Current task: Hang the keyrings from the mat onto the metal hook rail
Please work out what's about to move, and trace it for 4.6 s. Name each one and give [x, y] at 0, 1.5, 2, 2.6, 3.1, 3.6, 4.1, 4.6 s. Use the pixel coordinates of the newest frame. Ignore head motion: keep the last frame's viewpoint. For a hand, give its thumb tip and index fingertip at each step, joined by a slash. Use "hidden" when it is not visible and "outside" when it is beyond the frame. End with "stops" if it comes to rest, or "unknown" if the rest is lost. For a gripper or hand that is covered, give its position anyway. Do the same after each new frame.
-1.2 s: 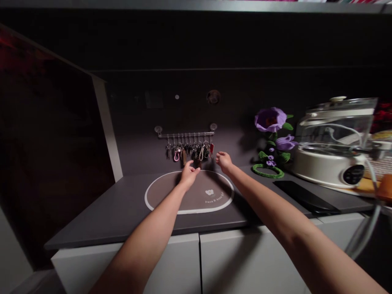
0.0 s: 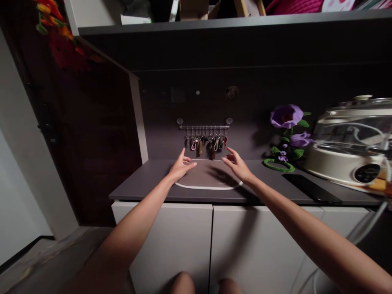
keyring with pink loop strap: [194, 145] [203, 130] [199, 146] [181, 168] hidden hidden hidden [177, 168]
keyring with dark green strap: [213, 149] [214, 131] [207, 147] [213, 163] stops
keyring with red tag: [225, 142] [226, 135] [221, 144] hidden hidden hidden hidden [228, 166]
left hand: [196, 163]/[184, 148] [200, 123]/[209, 119] [196, 142]/[200, 137] [187, 158]/[186, 161] [188, 166]/[190, 161] [181, 152]/[179, 168] [181, 150]/[181, 165] [184, 152]/[185, 154]
right hand: [224, 158]/[228, 147] [219, 125]/[218, 122] [213, 139]/[211, 138] [218, 161]/[218, 159] [220, 165]/[215, 159] [215, 152]/[216, 168] [213, 150]/[213, 167] [191, 152]/[190, 152]

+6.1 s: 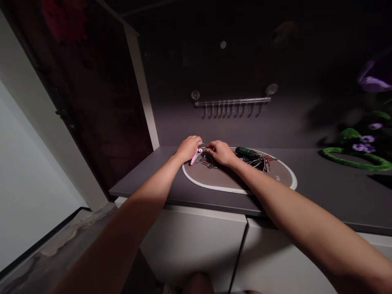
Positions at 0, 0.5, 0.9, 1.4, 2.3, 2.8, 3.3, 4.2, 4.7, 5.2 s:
keyring with pink loop strap: [196, 156] [198, 146] [201, 150] [202, 148] [202, 123] [203, 125] stops
left hand: [199, 142]/[201, 146] [198, 134]/[200, 137] [203, 134]/[202, 138] [202, 135]/[203, 138] [195, 138]/[198, 142] [194, 139]/[198, 142] [196, 139]/[199, 143] [202, 153]/[207, 152] [203, 155]/[204, 157] [204, 149]/[204, 151]
right hand: [207, 150]/[207, 149] [208, 144]/[204, 145] [208, 140]/[207, 142] [209, 136]/[210, 138] [209, 111]/[207, 113] [209, 117]/[208, 118] [209, 120]/[209, 121] [211, 152]/[209, 153] stops

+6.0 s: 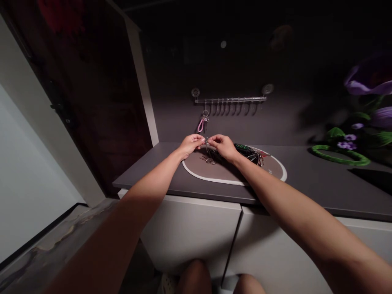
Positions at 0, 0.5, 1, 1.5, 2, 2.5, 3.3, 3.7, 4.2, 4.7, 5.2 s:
small keyring with metal keys: [207, 145] [207, 144] [213, 136] [213, 117] [210, 117] [211, 119] stops
keyring with brown leather strap: [215, 156] [215, 156] [215, 156] [215, 156] [215, 156] [215, 156] [215, 156] [215, 156] [210, 154] [207, 154] [208, 148]
left hand: [207, 139]/[204, 140] [207, 139]/[205, 140] [203, 140]/[204, 142] [204, 143]/[206, 147] [204, 143]/[206, 147] [202, 142]/[205, 146] [205, 147]/[209, 147] [204, 149]/[208, 148] [205, 151]/[207, 151] [202, 144]/[204, 146] [204, 136]/[206, 137]
right hand: [208, 141]/[208, 143] [209, 139]/[210, 141] [214, 132]/[216, 133] [215, 112]/[216, 113] [215, 111]/[214, 111] [214, 117]/[214, 116] [214, 130]/[214, 128] [214, 144]/[212, 143] [214, 149]/[211, 147] [213, 149]/[211, 147] [212, 141]/[209, 138]

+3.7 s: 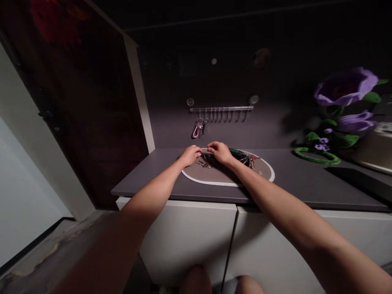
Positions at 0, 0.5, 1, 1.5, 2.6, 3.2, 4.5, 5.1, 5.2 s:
keyring with brown leather strap: [209, 159] [206, 159] [203, 158] [203, 153] [205, 153] [206, 152] [212, 129] stops
left hand: [200, 154]/[203, 153] [201, 156]/[203, 156] [198, 149]/[200, 152] [199, 142]/[201, 143] [201, 137]/[199, 139] [204, 138]/[202, 139] [200, 145]/[202, 148] stops
right hand: [208, 149]/[207, 148] [209, 154]/[206, 152] [208, 153]/[206, 152] [207, 146]/[204, 144] [206, 145]/[201, 144] [206, 142]/[205, 144] [214, 117]/[211, 119] [215, 120]/[213, 123] [215, 120]/[213, 123]

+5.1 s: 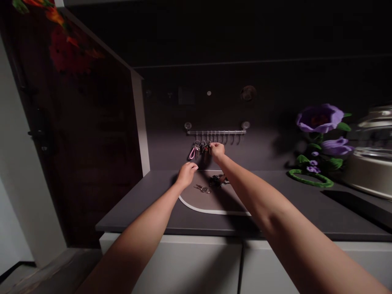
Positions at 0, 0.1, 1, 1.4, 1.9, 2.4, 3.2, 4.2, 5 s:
keyring with silver keys: [203, 189] [203, 189] [203, 189] [203, 189] [204, 188] [204, 186] [204, 173] [205, 173] [213, 172]
left hand: [196, 167]/[198, 170] [196, 167]/[199, 170] [200, 177]/[201, 177] [202, 185]/[202, 184] [201, 190]/[202, 188] [201, 186]/[199, 184] [202, 171]/[197, 168] [203, 172]/[199, 171] [206, 176]/[204, 177]
right hand: [210, 143]/[208, 145] [210, 143]/[208, 145] [208, 168]/[205, 167] [208, 181]/[206, 182] [207, 182]/[206, 182] [207, 181]/[206, 181] [203, 178]/[205, 171] [209, 169]/[208, 171] [213, 163]/[214, 165]

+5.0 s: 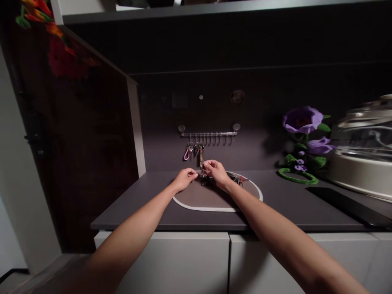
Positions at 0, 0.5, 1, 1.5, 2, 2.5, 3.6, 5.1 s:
keyring with silver keys: [203, 171] [204, 149] stops
left hand: [198, 175]/[197, 177] [197, 176]/[198, 179] [198, 176]/[198, 179] [197, 175]/[197, 178] [196, 176]/[195, 179] [195, 180]/[195, 180] [201, 175]/[202, 177] [205, 168]/[204, 167]
right hand: [204, 163]/[205, 165] [205, 141]/[208, 146] [205, 140]/[206, 142] [207, 143]/[206, 145] [207, 150]/[209, 149] [209, 159]/[209, 156] [211, 174]/[208, 176] [210, 165]/[210, 166]

